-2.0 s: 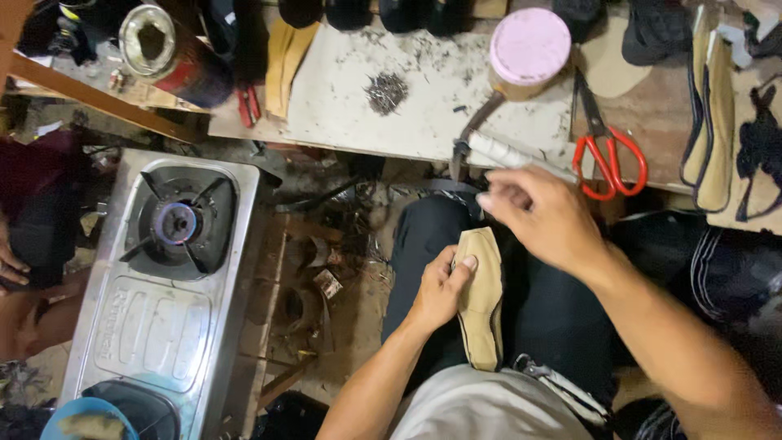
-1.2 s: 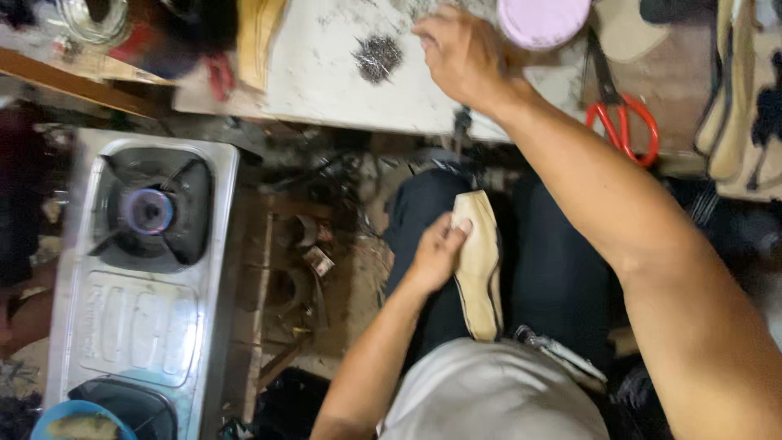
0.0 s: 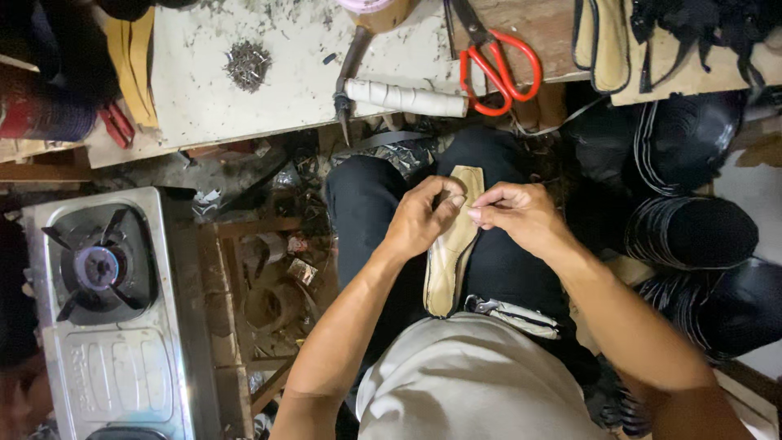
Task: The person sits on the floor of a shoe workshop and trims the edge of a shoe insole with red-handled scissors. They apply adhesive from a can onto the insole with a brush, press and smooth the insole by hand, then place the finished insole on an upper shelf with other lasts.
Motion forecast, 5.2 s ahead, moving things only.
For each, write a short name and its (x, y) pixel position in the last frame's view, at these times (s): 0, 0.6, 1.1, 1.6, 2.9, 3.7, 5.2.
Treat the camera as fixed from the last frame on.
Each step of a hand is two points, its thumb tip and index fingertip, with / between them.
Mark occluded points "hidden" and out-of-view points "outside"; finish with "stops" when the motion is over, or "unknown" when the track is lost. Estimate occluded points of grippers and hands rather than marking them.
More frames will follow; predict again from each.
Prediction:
wooden shoe last with tan insole attached: (450, 244) (447, 238) (449, 241) (450, 238) (449, 243) (379, 258) (395, 289)
hammer with white wrapped handle: (391, 95) (391, 95) (390, 93) (523, 234) (510, 214) (376, 100) (376, 100)
red-handled scissors: (489, 51) (489, 51) (489, 51) (489, 51) (489, 51) (481, 31) (460, 273)
small metal nail: (469, 209) (459, 205) (448, 202) (455, 202) hidden hidden hidden
left hand: (459, 202)/(459, 187) (453, 213)/(461, 199) (450, 208)/(457, 202) (450, 209)/(457, 201) (466, 230)/(452, 187) (358, 238)/(358, 207) (345, 238)/(363, 218)
right hand: (476, 213)/(474, 208) (466, 206)/(472, 202) (401, 108)/(391, 77) (521, 264)/(527, 242) (492, 227)/(493, 192) (473, 67)/(480, 24) (463, 277)/(472, 274)

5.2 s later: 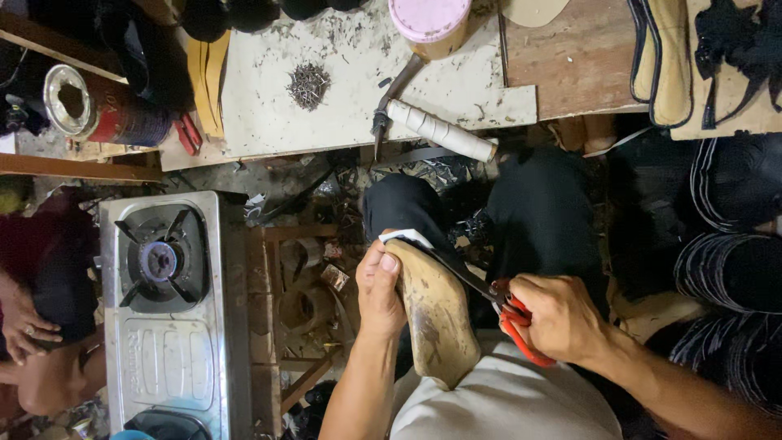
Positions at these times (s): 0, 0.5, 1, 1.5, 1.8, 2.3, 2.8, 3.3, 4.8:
wooden shoe last with tan insole attached: (435, 313) (432, 312) (437, 317) (443, 318) (445, 323) (457, 320) (468, 320) (470, 320) (346, 238)
red-handled scissors: (501, 302) (493, 300) (490, 303) (494, 302) (504, 303) (512, 289) (516, 279) (518, 278) (506, 281)
left hand: (389, 258)/(407, 239) (377, 250)/(395, 242) (385, 256)/(401, 244) (396, 260)/(414, 242) (403, 263)/(419, 246) (431, 260)/(450, 249) (444, 258)/(463, 249) (452, 257)/(469, 249) (425, 256)/(420, 230)
right hand: (504, 306)/(514, 304) (490, 314)/(500, 289) (482, 317)/(488, 285) (488, 313)/(501, 293) (501, 310)/(512, 296) (511, 297)/(519, 281) (514, 292)/(526, 273) (516, 290)/(528, 261) (490, 295)/(509, 278)

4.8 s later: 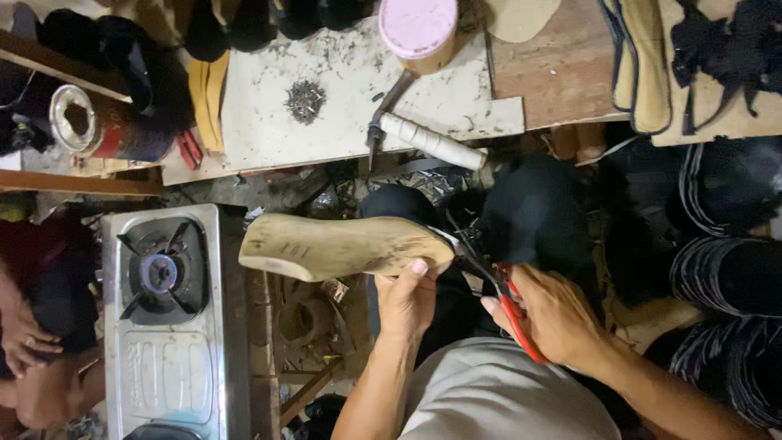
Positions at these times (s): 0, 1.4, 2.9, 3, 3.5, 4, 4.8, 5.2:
wooden shoe last with tan insole attached: (342, 247) (336, 289) (391, 283) (402, 280) (472, 140) outside outside outside
red-handled scissors: (500, 287) (496, 313) (548, 77) stops
left hand: (420, 263)/(414, 238) (427, 313)/(422, 282) (404, 263)/(396, 237) (398, 257)/(389, 228) (412, 218)/(369, 177) (435, 229)/(430, 207) (433, 229)/(430, 209) (436, 235)/(430, 214)
right hand: (485, 302)/(503, 285) (488, 319)/(502, 310) (506, 143)/(519, 105) (493, 208)/(491, 149) (534, 218)/(560, 146) outside outside unknown

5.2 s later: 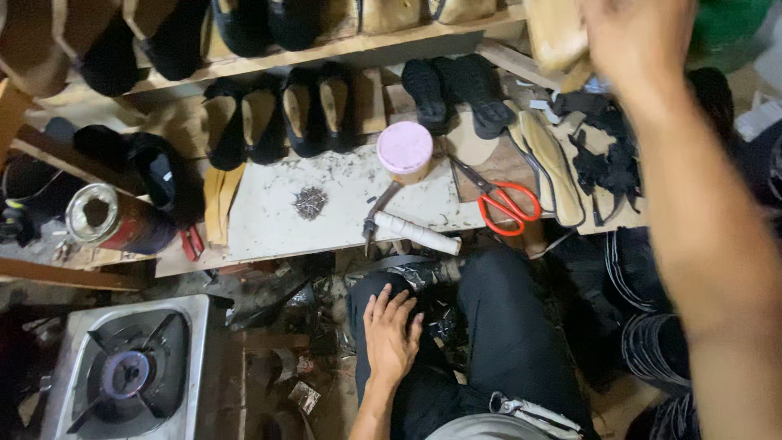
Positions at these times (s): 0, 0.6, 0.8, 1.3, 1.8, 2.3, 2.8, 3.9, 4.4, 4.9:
wooden shoe last: (494, 128) (456, 307) (442, 305) (459, 314) (437, 315) (428, 310) (429, 308) (430, 345) (439, 311) (444, 302)
tan insole with black edging: (550, 166) (547, 159) (558, 166) (553, 271) (486, 296) (441, 299) (439, 296) (446, 344) (446, 312) (445, 298)
left hand: (420, 317)/(414, 298) (419, 332)/(431, 285) (410, 329)/(419, 285) (422, 328)/(435, 288) (406, 343)/(387, 301) (405, 339)/(385, 298) (407, 338)/(381, 297) (378, 366)/(368, 341) (392, 329)/(379, 313) (408, 304)/(395, 291)

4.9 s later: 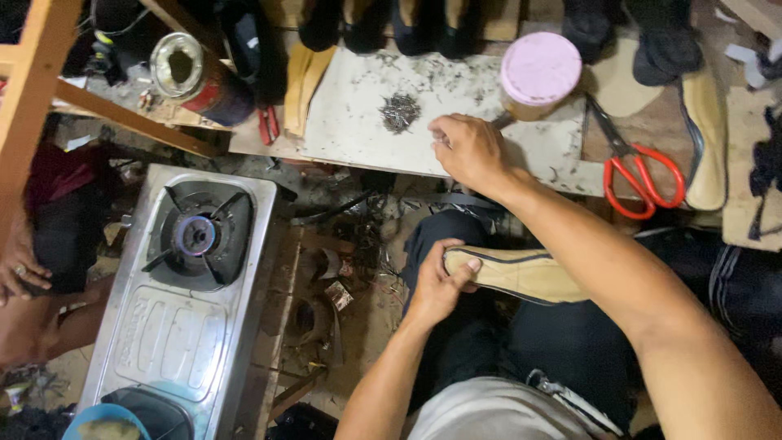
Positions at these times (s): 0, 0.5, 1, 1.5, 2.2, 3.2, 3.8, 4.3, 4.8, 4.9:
hammer with white wrapped handle: (502, 122) (502, 122) (502, 122) (502, 122) (502, 122) (502, 122) (502, 122) (502, 122) (492, 172) (493, 174)
small metal nail: hidden hidden (426, 100) (422, 81) (430, 137) (452, 254) (453, 250) (452, 256) hidden hidden
right hand: (433, 140)/(433, 126) (417, 104)/(413, 95) (425, 99)/(428, 93) (425, 93)/(418, 77) (434, 148)/(435, 136) (460, 256)/(457, 249) (460, 251)/(457, 249) (457, 256)/(454, 252) (507, 181)/(508, 156) (508, 184)/(505, 158)

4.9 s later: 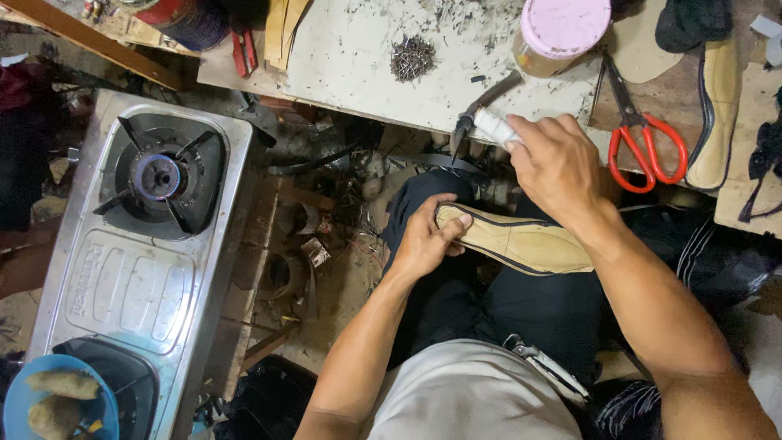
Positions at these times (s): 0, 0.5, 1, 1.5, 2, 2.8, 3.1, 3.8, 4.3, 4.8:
hammer with white wrapped handle: (505, 132) (520, 274) (512, 282) (542, 137) (558, 155) stops
wooden shoe last: (519, 242) (520, 240) (519, 240) (516, 247) (481, 230) (491, 301) (481, 292) (476, 286) (471, 282) (472, 273)
tan insole with black edging: (523, 241) (524, 238) (522, 239) (519, 246) (487, 238) (491, 303) (480, 295) (476, 289) (471, 284) (470, 273)
left hand: (466, 218)/(456, 198) (458, 225)/(454, 201) (452, 230)/(455, 200) (464, 224)/(455, 205) (423, 246)/(410, 223) (490, 290)/(490, 255) (478, 267)/(479, 244) (475, 259)/(473, 238) (468, 253)/(467, 234) (461, 231)/(463, 219)
right hand: (511, 146)/(512, 117) (501, 287)/(504, 262) (497, 291)/(497, 281) (550, 170)/(543, 141) (609, 215)/(664, 182) (490, 302)/(510, 251) (485, 283)/(498, 243) (482, 267)/(485, 237) (479, 264)/(482, 237) (449, 76)/(451, 59)

